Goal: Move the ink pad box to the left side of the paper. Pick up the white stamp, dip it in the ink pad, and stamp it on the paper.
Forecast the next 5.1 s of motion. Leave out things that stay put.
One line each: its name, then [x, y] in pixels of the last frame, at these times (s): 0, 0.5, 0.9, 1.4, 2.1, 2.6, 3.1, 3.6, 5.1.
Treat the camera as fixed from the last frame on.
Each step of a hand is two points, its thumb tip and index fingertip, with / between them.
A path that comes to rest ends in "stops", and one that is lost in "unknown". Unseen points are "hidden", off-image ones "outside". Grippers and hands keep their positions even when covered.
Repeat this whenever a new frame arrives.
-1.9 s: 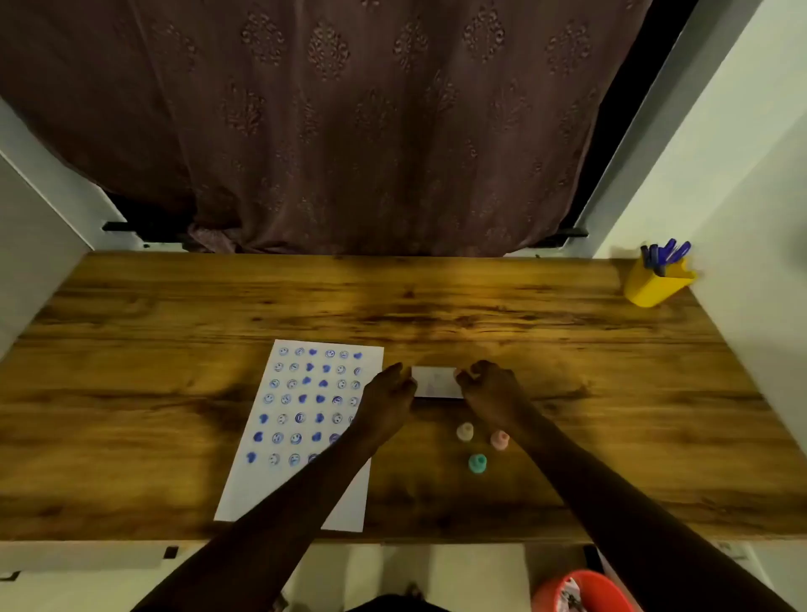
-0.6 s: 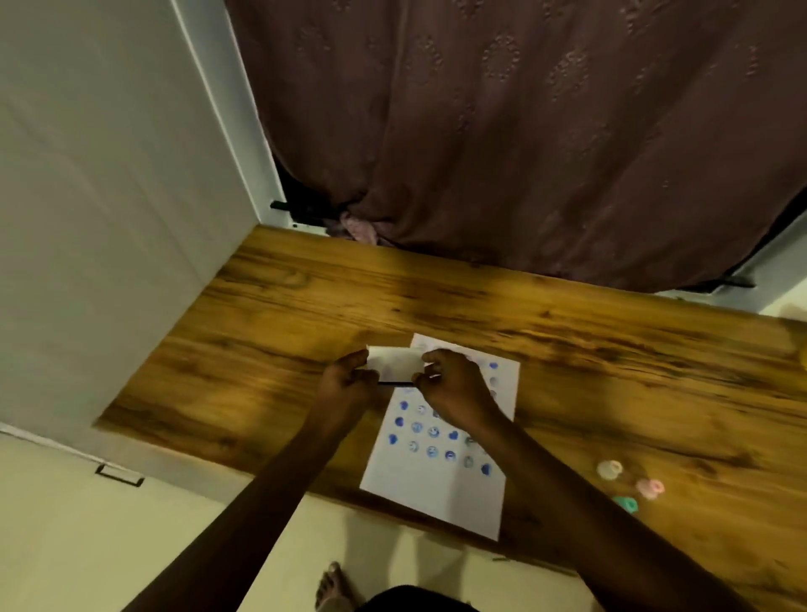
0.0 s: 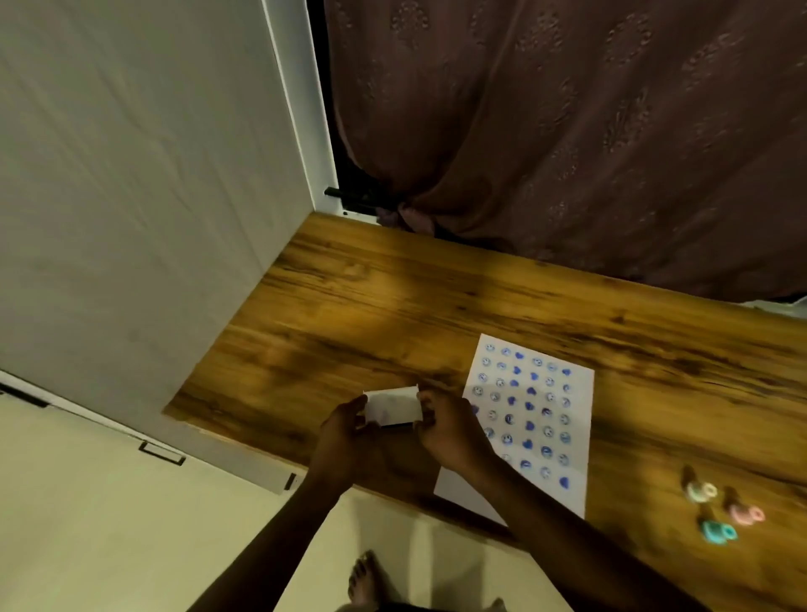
white stamp: [700, 492] [700, 492] [700, 492] [700, 492] [700, 492] [700, 492] [700, 492] hidden [463, 414]
left hand: [372, 427]/[367, 403] [378, 426]/[379, 393] [380, 429]/[385, 398] [380, 408]/[388, 391] [378, 372]/[384, 359] [414, 380]/[417, 353] [553, 433]/[552, 412] [626, 473]/[625, 452] [457, 426]/[460, 405]
right hand: [415, 419]/[418, 390] [415, 419]/[424, 387] [410, 420]/[426, 385] [404, 421]/[424, 381] [417, 422]/[417, 398] [454, 406]/[456, 392] [601, 437]/[607, 418] [709, 486]/[712, 470] [468, 399]/[472, 425]

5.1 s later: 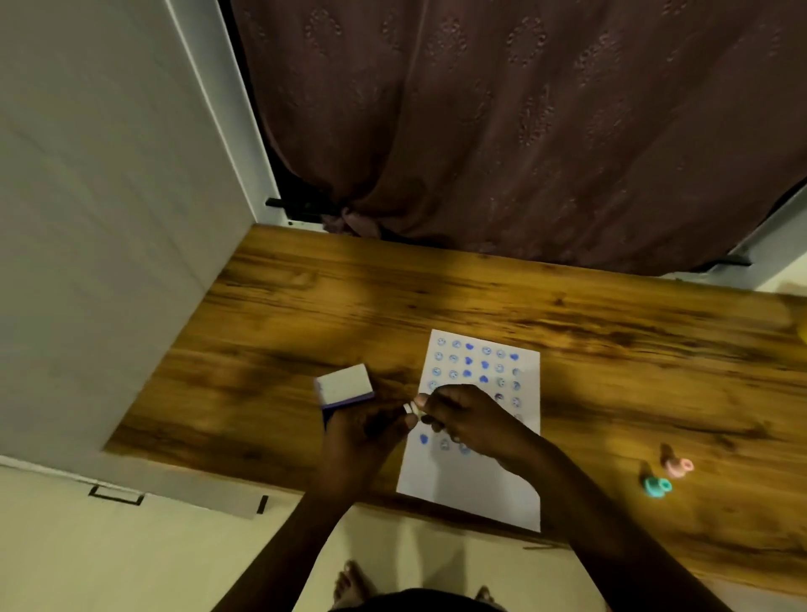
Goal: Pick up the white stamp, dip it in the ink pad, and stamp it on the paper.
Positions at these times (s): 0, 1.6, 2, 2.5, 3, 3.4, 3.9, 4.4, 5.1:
white stamp: [417, 409] [337, 423] [391, 418] [428, 456] [425, 457] [424, 456] [449, 425] [475, 446] [563, 463]
white stamp cap: [407, 409] [299, 410] [324, 413] [353, 432] [352, 431] [357, 432] [374, 433] [461, 447] [559, 463]
left hand: [410, 422]/[410, 400] [311, 419]/[310, 409] [327, 421]/[327, 405] [358, 444]/[355, 425] [358, 443]/[354, 428] [363, 440]/[360, 424] [386, 445]/[381, 421] [460, 462]/[468, 438] [561, 479]/[568, 449]
right hand: [417, 394]/[424, 418] [349, 420]/[347, 418] [387, 421]/[385, 415] [418, 459]/[425, 450] [412, 458]/[422, 442] [411, 464]/[423, 443] [442, 427]/[449, 430] [475, 451]/[476, 441] [576, 467]/[567, 460]

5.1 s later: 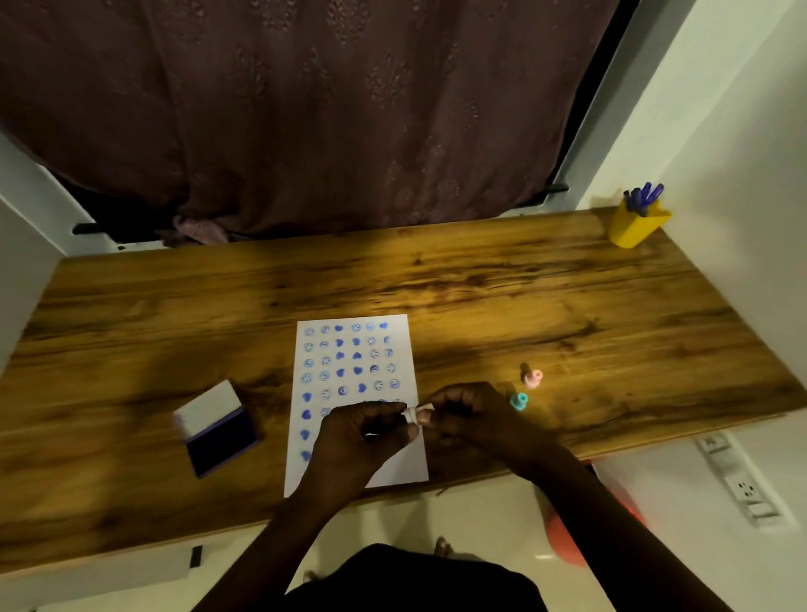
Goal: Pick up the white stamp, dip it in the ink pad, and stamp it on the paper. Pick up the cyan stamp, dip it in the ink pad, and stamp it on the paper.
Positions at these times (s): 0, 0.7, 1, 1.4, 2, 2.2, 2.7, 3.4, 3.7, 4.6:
white stamp: [419, 413] [481, 375] stops
cyan stamp: [518, 401] [518, 401] [518, 401] [519, 398] [419, 409] [395, 415] [337, 409] [231, 423] stops
cyan stamp cap: hidden hidden hidden hidden hidden [384, 412] [298, 441] [170, 483] [151, 492] [166, 486]
left hand: [416, 429]/[412, 400] [429, 425]/[429, 412] [431, 423]/[433, 410] [442, 418]/[447, 399] [409, 417]/[408, 393] [386, 427]/[383, 400] [315, 427]/[307, 420] [177, 496]/[167, 477] [156, 498]/[152, 483] [177, 491]/[165, 476]
right hand: [422, 414]/[418, 410] [483, 370]/[485, 376] [500, 375]/[505, 351] [511, 400]/[518, 387] [420, 395]/[422, 405] [394, 397]/[394, 409] [336, 410]/[338, 399] [219, 425]/[227, 403] [220, 434]/[225, 413] [216, 430]/[224, 409]

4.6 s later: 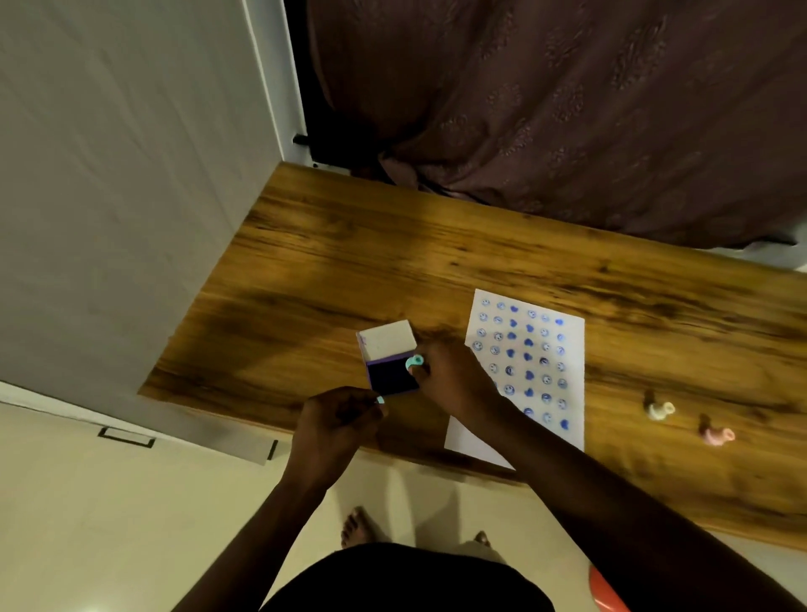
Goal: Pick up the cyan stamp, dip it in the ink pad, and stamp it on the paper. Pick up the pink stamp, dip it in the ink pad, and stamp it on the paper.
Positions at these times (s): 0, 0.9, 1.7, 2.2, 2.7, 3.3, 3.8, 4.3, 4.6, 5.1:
cyan stamp: [415, 363] [492, 417] [489, 419] [557, 413] [637, 436] [683, 450] [684, 420] stops
pink stamp: [719, 437] [719, 437] [719, 437] [719, 437] [719, 437] [719, 437] [718, 435] [718, 433] [717, 432] [694, 430]
cyan stamp cap: [380, 400] [424, 415] [440, 403] [531, 412] [626, 430] hidden hidden hidden hidden hidden
left hand: [383, 407]/[383, 391] [427, 424]/[425, 413] [445, 416]/[442, 399] [528, 421]/[540, 403] [619, 441]/[636, 421] [670, 464]/[681, 438] [651, 451]/[667, 439] [649, 447]/[668, 435] [651, 450]/[674, 439] [668, 443]/[656, 415]
right hand: [410, 364]/[413, 347] [486, 419]/[491, 413] [484, 420]/[489, 410] [562, 419]/[558, 404] [648, 446]/[639, 426] [694, 452]/[688, 457] [692, 423]/[693, 414] [707, 432]/[713, 407] [728, 428]/[726, 410] [722, 421]/[711, 439]

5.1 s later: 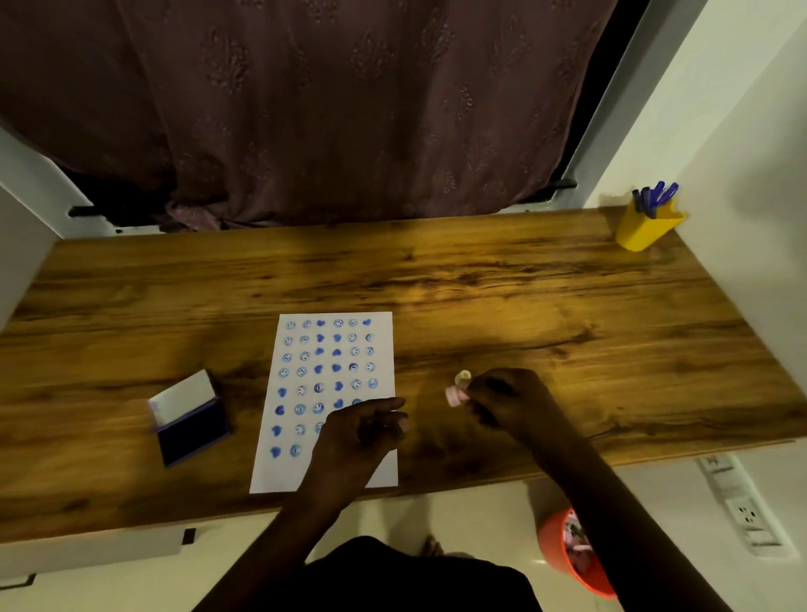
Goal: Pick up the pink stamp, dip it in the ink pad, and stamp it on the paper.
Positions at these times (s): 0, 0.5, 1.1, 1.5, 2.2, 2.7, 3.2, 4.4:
pink stamp: [456, 396] [362, 419] [277, 411] [206, 414] [207, 418] [207, 416] [268, 394] [312, 446]
pink stamp cap: hidden [351, 420] [249, 439] [152, 468] [121, 476] [107, 466] [170, 456] [216, 450]
left hand: [410, 422]/[405, 396] [362, 429]/[350, 401] [254, 445]/[251, 439] [154, 476]/[155, 468] [123, 485]/[124, 480] [107, 478]/[106, 465] [169, 467]/[171, 456] [221, 459]/[209, 451]
right hand: [460, 383]/[465, 401] [362, 404]/[361, 415] [268, 416]/[273, 402] [194, 414]/[207, 407] [199, 427]/[206, 405] [205, 421]/[209, 411] [256, 396]/[273, 398] [302, 450]/[315, 437]

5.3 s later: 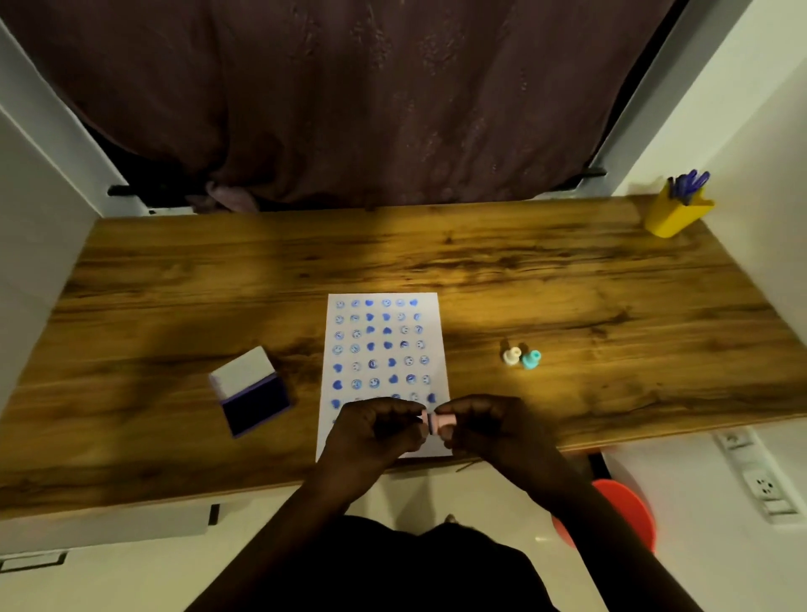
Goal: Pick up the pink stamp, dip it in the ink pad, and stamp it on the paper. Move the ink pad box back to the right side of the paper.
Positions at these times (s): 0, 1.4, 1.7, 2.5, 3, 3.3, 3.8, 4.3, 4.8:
pink stamp: [441, 421] [523, 379] stops
left hand: [422, 432]/[424, 412] [453, 401]/[447, 384] [399, 392]/[394, 378] [201, 407]/[202, 409] [221, 405]/[219, 403] [221, 406]/[219, 405] [216, 407]/[215, 400] [212, 415]/[217, 413] [222, 425]/[223, 418]
right hand: [442, 427]/[436, 410] [522, 375]/[528, 373] [502, 367]/[508, 357] [280, 358]/[288, 355] [270, 371]/[274, 361] [273, 368]/[268, 356] [276, 371]/[277, 367] [283, 387]/[276, 378] [281, 387]/[280, 377]

